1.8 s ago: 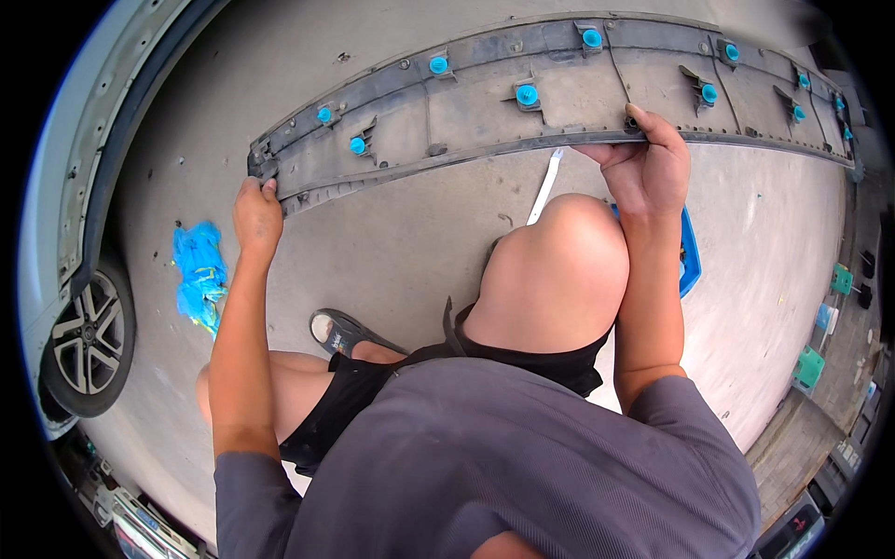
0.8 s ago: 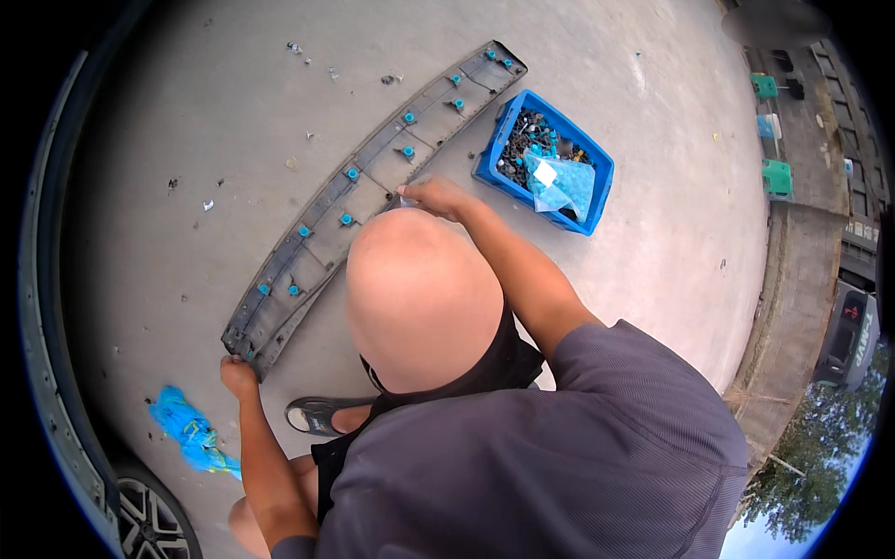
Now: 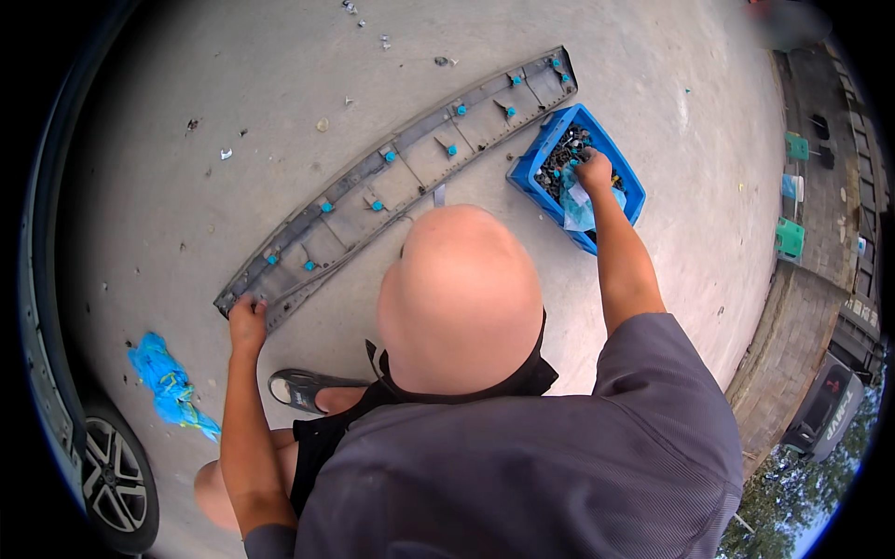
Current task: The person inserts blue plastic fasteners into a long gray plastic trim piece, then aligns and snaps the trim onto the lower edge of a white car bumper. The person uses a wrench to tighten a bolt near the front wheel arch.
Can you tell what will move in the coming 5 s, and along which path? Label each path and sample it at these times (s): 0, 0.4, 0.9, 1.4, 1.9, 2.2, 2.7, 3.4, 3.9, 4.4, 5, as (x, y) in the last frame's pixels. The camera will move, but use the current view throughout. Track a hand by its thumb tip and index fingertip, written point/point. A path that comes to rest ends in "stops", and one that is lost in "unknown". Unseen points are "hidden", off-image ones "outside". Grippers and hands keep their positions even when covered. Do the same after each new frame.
long gray plastic trim piece: (399, 170) (386, 187) (386, 187) (377, 198) (384, 197) (386, 194) (384, 194) (384, 190) (385, 191) (391, 184) (335, 148)
small blue plastic fastener: hidden (419, 230) (377, 263) (298, 285) (241, 303) (244, 298) (242, 299) hidden hidden hidden (196, 275)
left hand: (261, 300)/(255, 305) (396, 250)/(382, 238) (380, 270)/(371, 262) (241, 299)/(234, 296) (244, 302)/(238, 304) (248, 297)/(242, 301) (247, 294)/(243, 300) (245, 289)/(237, 299) (242, 289)/(244, 297) (245, 288)/(247, 296) (169, 379)/(177, 381)
right hand: (578, 164)/(585, 149) (431, 220)/(426, 208) (382, 251)/(380, 240) (392, 212)/(411, 218) (399, 210)/(409, 219) (399, 209)/(406, 219) (399, 211)/(408, 217) (404, 208)/(400, 214) (404, 196)/(394, 200) (409, 194)/(401, 196) (397, 177)/(392, 178)

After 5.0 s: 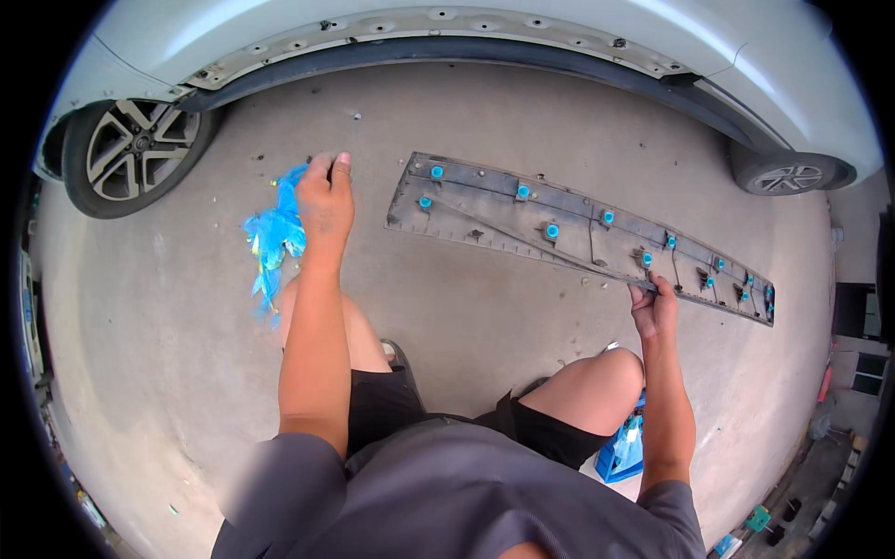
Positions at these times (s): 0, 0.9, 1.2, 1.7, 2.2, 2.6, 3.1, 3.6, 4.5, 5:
long gray plastic trim piece: (594, 232) (522, 215) (627, 254) (730, 226) (280, 105) (357, 219) (388, 129) (402, 66) (443, 57) (455, 60)
small blue plastic fastener: (438, 172) (248, 144) (289, 177) hidden hidden hidden hidden hidden hidden hidden
crumpled blue plastic sheet: (277, 233) (277, 233) (277, 233) (277, 233) (277, 233) (338, 262) (393, 266) stops
left hand: (349, 159)/(343, 176) (426, 265)/(433, 223) (428, 244)/(441, 227) (492, 249)/(492, 220) (374, 218)/(362, 207) (365, 258)/(360, 247) (374, 198)/(370, 170) (415, 64)/(426, 58) (386, 55)/(414, 43) (376, 52)/(398, 42)
right hand: (651, 276)/(648, 273) (569, 242)/(556, 231) (509, 273)/(507, 256) (633, 287)/(661, 184) (468, 187)/(482, 169) (510, 229)/(510, 209) (521, 134)/(523, 117) (480, 72)/(477, 57) (603, 74)/(603, 83) (636, 100)/(609, 92)

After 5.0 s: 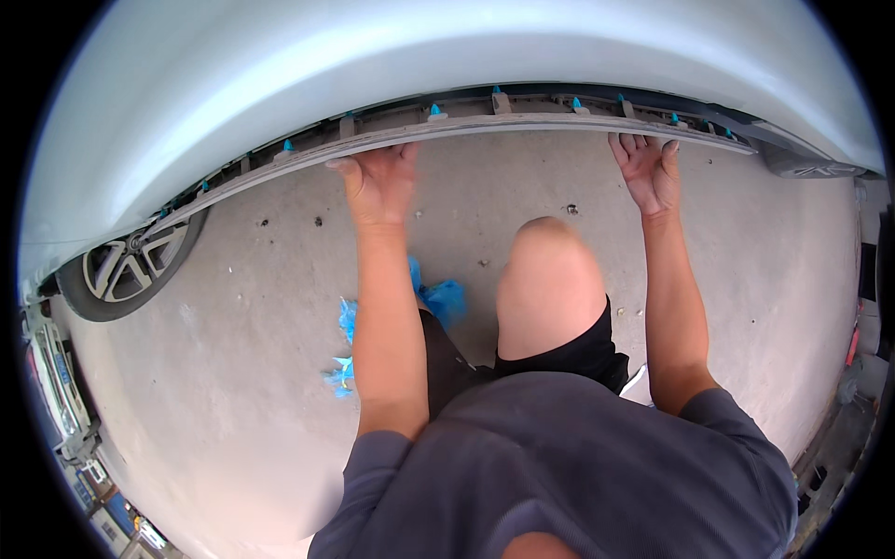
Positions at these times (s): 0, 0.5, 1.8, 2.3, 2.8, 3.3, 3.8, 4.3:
long gray plastic trim piece: (441, 124) (466, 116) (484, 114) (506, 106) (499, 102) (497, 117) (487, 114) (463, 107)
left hand: (331, 168)/(357, 105) (331, 169)/(369, 110) (332, 150)/(367, 123) (483, 111)/(465, 95) (483, 112)/(462, 96) (491, 115)/(462, 92) (479, 119)/(456, 101) (419, 122)/(407, 116)
right hand: (677, 142)/(640, 115) (683, 140)/(656, 105) (662, 127)/(639, 108) (664, 119)/(641, 117) (755, 140)/(746, 132) (664, 157)/(652, 146) (619, 244)/(627, 240) (565, 264)/(586, 250)

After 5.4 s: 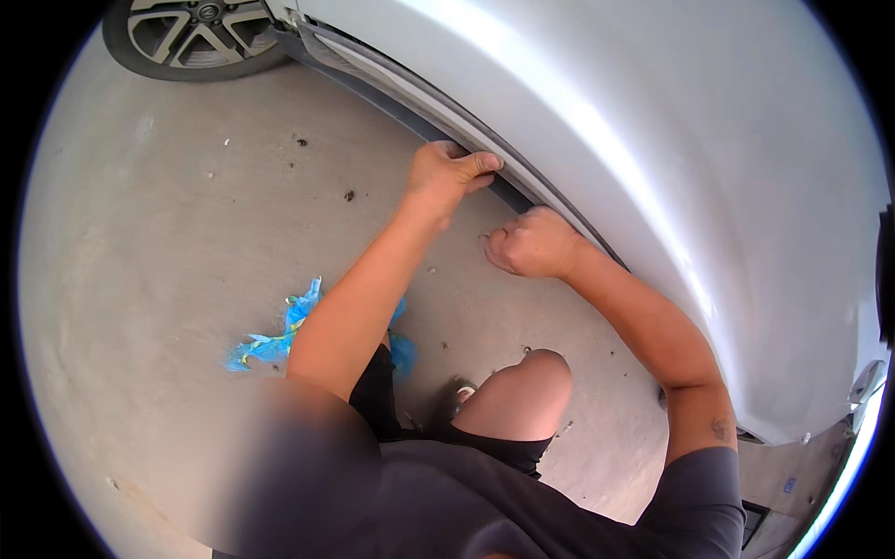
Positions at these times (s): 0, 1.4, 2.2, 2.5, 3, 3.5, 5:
long gray plastic trim piece: (506, 164) (515, 156) (566, 195) stops
left hand: (494, 152)/(482, 151) (458, 133)/(420, 104) (380, 256)/(389, 253) (397, 299)/(397, 296) (388, 303)/(384, 292) (365, 311)/(363, 296) (218, 319)/(213, 318)
right hand: (470, 306)/(496, 301) (236, 271)/(248, 262) (411, 327)/(424, 318) (466, 399)/(475, 387) (520, 299)/(529, 297) (490, 497)/(487, 500) (469, 360)/(471, 350)

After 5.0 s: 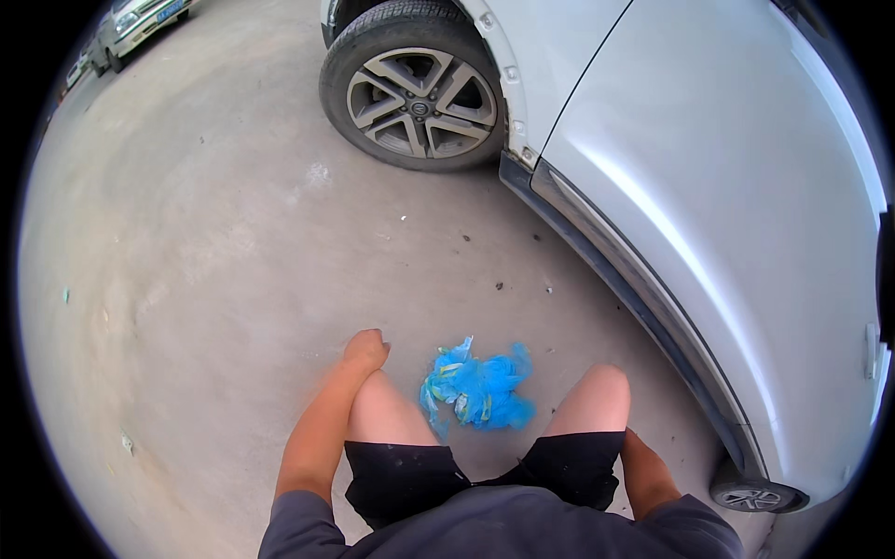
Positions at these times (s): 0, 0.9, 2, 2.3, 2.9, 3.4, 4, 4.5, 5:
crumpled blue plastic sheet: (477, 387) (334, 352) (375, 258) (396, 236) (422, 217) stops
metal pry tool: hidden hidden (522, 259) (559, 282) (495, 174) (507, 131) (506, 127) (507, 129) (498, 130)
left hand: (385, 347)/(376, 346) (341, 377)/(318, 354) (368, 248)/(364, 241) (408, 231)/(401, 226) (507, 142)/(509, 148) (512, 104)/(510, 110) (510, 103)/(508, 115) (502, 91)/(504, 108) (492, 99)/(491, 111)
right hand: (580, 413)/(579, 409) (485, 344)/(489, 348) (519, 282)/(522, 289) (540, 294)/(540, 303) (495, 174)/(488, 187) (497, 148)/(492, 166) (493, 138)/(488, 152) (494, 140)/(499, 150) (485, 143)/(489, 155)

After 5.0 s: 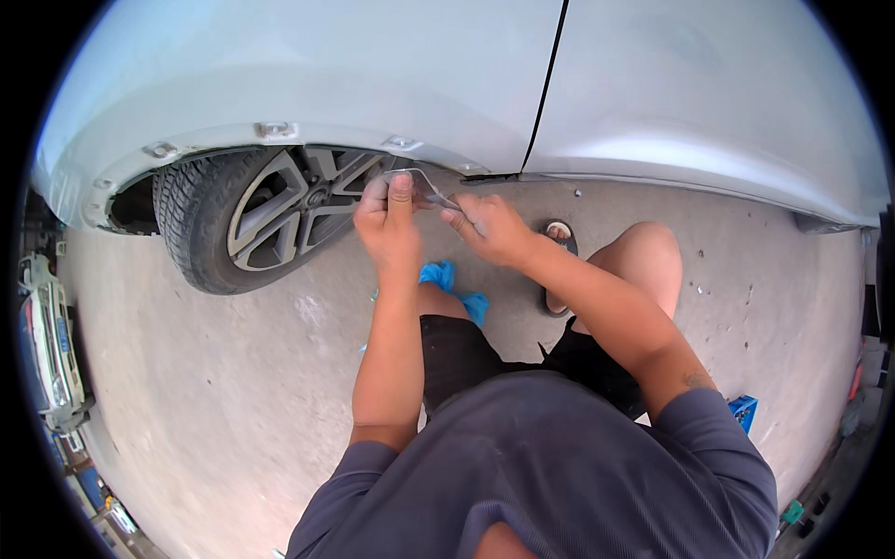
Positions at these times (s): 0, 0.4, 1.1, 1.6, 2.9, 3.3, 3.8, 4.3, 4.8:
metal pry tool: (450, 204) (463, 233) (494, 221) (498, 218) (497, 223) (500, 209) (479, 217) (488, 210) (492, 218)
left hand: (399, 173)/(410, 178) (417, 191)/(417, 188) (469, 168)/(469, 171) (461, 171)/(459, 170) (458, 175)/(461, 172) (459, 174)/(460, 170) (464, 175)/(475, 189) (466, 171)/(478, 184) (472, 189)/(481, 196)
right hand: (444, 216)/(456, 213) (465, 247)/(480, 261) (490, 231)/(490, 239) (497, 227)/(499, 236) (498, 234)/(507, 243) (499, 216)/(509, 225) (470, 216)/(469, 229) (476, 211)/(470, 211) (481, 222)/(493, 227)

